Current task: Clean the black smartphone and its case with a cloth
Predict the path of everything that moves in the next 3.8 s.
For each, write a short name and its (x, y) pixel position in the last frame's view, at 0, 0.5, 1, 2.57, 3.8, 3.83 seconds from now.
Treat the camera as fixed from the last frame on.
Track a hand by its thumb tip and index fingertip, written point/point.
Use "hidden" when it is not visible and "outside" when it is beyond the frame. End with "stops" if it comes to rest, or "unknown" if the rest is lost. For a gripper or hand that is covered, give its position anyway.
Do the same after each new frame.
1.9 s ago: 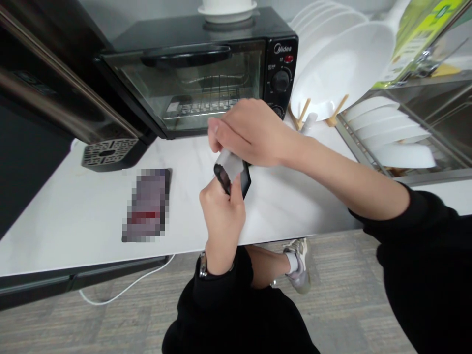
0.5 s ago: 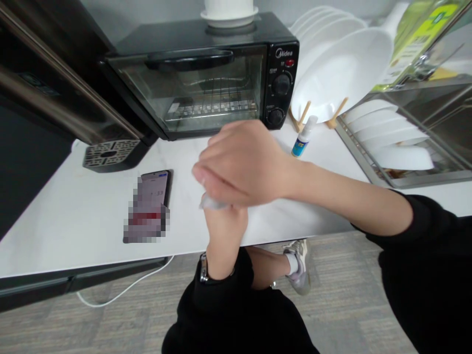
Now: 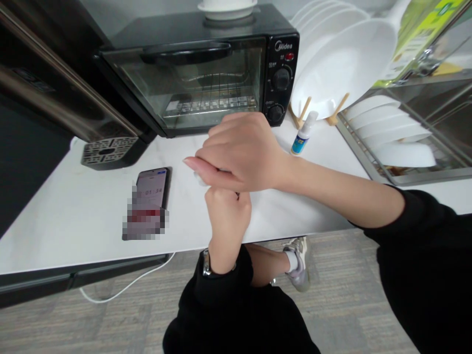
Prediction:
light gray cleaning cloth: (201, 179) (229, 169) (245, 163) (239, 175) stops
left hand: (241, 180)/(241, 176) (239, 181)/(241, 174) (240, 182)/(244, 179) (229, 208)/(234, 207) stops
right hand: (179, 162)/(215, 171) (226, 133)/(237, 143) (223, 141)/(223, 146) (200, 228)/(186, 209) (196, 241)/(193, 218) (196, 237)/(194, 215)

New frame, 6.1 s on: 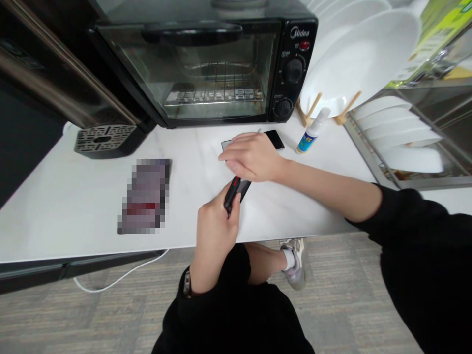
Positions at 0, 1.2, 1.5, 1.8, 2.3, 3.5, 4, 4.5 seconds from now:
smartphone in dark case with red button: (238, 186) (236, 189) (255, 152) (253, 165) (254, 161) (251, 173) (256, 182) (260, 189)
light gray cleaning cloth: hidden (256, 137) (248, 155) (229, 181) (245, 170) (252, 157) (244, 186) (251, 183)
left hand: (235, 197)/(237, 193) (235, 196)/(237, 193) (234, 200)/(235, 201) (233, 198)/(239, 201) (232, 200)/(234, 206) (253, 174)/(253, 171) (258, 181)/(257, 193) (251, 186)/(254, 200)
right hand: (217, 175)/(216, 171) (220, 181)/(210, 169) (215, 213)/(200, 190) (212, 245)/(192, 213) (214, 238)/(197, 204) (247, 118)/(242, 148) (238, 152)/(231, 164) (214, 174)/(222, 172)

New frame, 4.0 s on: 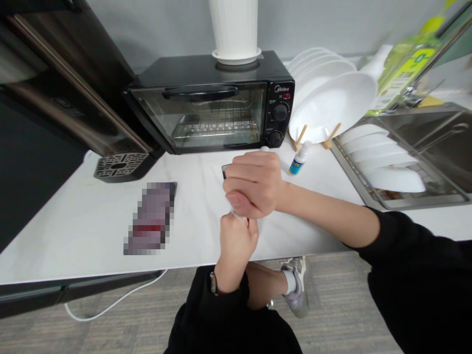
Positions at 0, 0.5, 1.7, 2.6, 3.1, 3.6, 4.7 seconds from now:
smartphone in dark case with red button: (252, 204) (256, 210) (250, 210) (243, 208) (255, 215) (262, 209) (257, 213)
light gray cleaning cloth: (237, 213) (244, 209) (236, 195) (251, 190) (257, 200) (250, 210) (254, 203)
left hand: (254, 203)/(253, 214) (248, 207)/(251, 220) (249, 208)/(251, 213) (247, 231)/(227, 189) (253, 234)/(236, 189) (249, 232)/(233, 188) (248, 234)/(222, 183)
right hand: (231, 191)/(228, 192) (214, 206)/(222, 198) (231, 179)/(241, 191) (256, 203)/(248, 180) (256, 234)/(252, 201) (240, 255)/(252, 200) (244, 244)/(253, 202)

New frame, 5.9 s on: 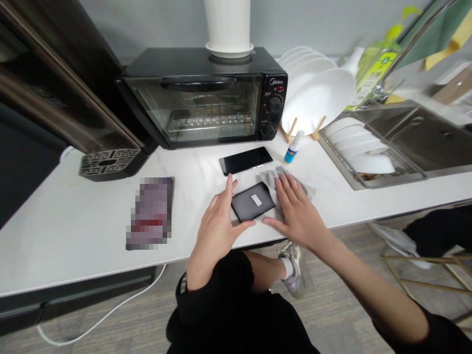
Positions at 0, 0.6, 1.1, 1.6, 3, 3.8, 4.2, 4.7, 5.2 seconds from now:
light gray cleaning cloth: (282, 183) (253, 202) (253, 204) (262, 190) (267, 183) (239, 209) (240, 207) (237, 215) (238, 214)
left hand: (252, 221)/(230, 173) (241, 216)/(234, 175) (248, 220)/(237, 176) (251, 221)/(239, 177) (250, 221)/(236, 178) stops
right hand: (260, 225)/(271, 181) (229, 261)/(235, 206) (238, 257)/(239, 204) (254, 231)/(256, 191) (248, 227)/(258, 185) (248, 256)/(248, 203) (245, 253)/(246, 202) (239, 258)/(236, 213) (239, 256)/(239, 208)

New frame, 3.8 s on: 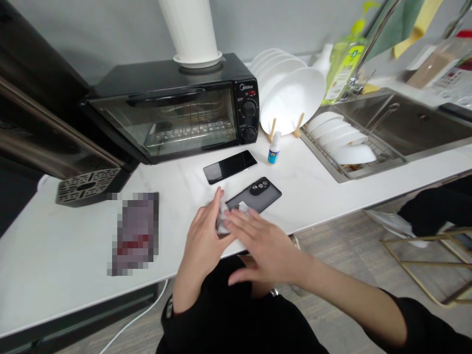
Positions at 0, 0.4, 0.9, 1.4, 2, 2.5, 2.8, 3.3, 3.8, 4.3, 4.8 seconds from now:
smartphone in dark case with red button: (252, 202) (253, 200) (250, 202) (250, 202) (248, 208) (242, 200) stops
black smartphone with barcode sticker: (230, 166) (230, 166) (230, 166) (230, 166) (230, 166) (230, 166) (229, 160) (209, 160) (228, 208) stops
light gray cleaning cloth: (226, 218) (226, 216) (224, 225) (225, 224) (244, 207) (225, 154) (230, 171) (240, 163) (229, 177) (224, 194) (231, 184)
left hand: (239, 227)/(221, 187) (239, 228)/(219, 186) (235, 227)/(221, 187) (236, 227)/(221, 188) (243, 226)/(232, 197) (217, 197)/(215, 196) (217, 183)/(214, 167) (202, 173)/(201, 176) (220, 218)/(213, 204) (229, 226)/(199, 200) (234, 225)/(199, 198)
right hand: (238, 266)/(234, 210) (234, 263)/(233, 210) (229, 269)/(224, 222) (228, 267)/(226, 217) (251, 222)/(244, 209) (237, 156)/(229, 156) (234, 161)/(232, 167) (250, 152)/(241, 159) (235, 168)/(224, 168) (221, 222)/(215, 192) (235, 226)/(227, 185)

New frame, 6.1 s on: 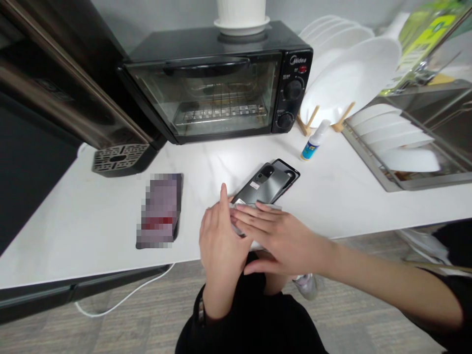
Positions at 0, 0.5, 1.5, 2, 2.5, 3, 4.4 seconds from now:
black smartphone with barcode sticker: (255, 192) (257, 189) (255, 200) (254, 197) (255, 198) (255, 198) (257, 203)
light gray cleaning cloth: (246, 213) (242, 207) (261, 179) (266, 172) (273, 179) (267, 197) (266, 182)
left hand: (246, 218)/(223, 185) (249, 219)/(224, 185) (255, 218)/(226, 185) (256, 217)/(228, 185) (256, 219)/(229, 184) (254, 220)/(226, 184) (258, 223)/(230, 184)
right hand: (246, 269)/(233, 214) (245, 254)/(237, 201) (257, 218)/(256, 177) (267, 206)/(265, 170) (273, 209)/(270, 176) (273, 237)/(263, 192) (258, 221)/(258, 180)

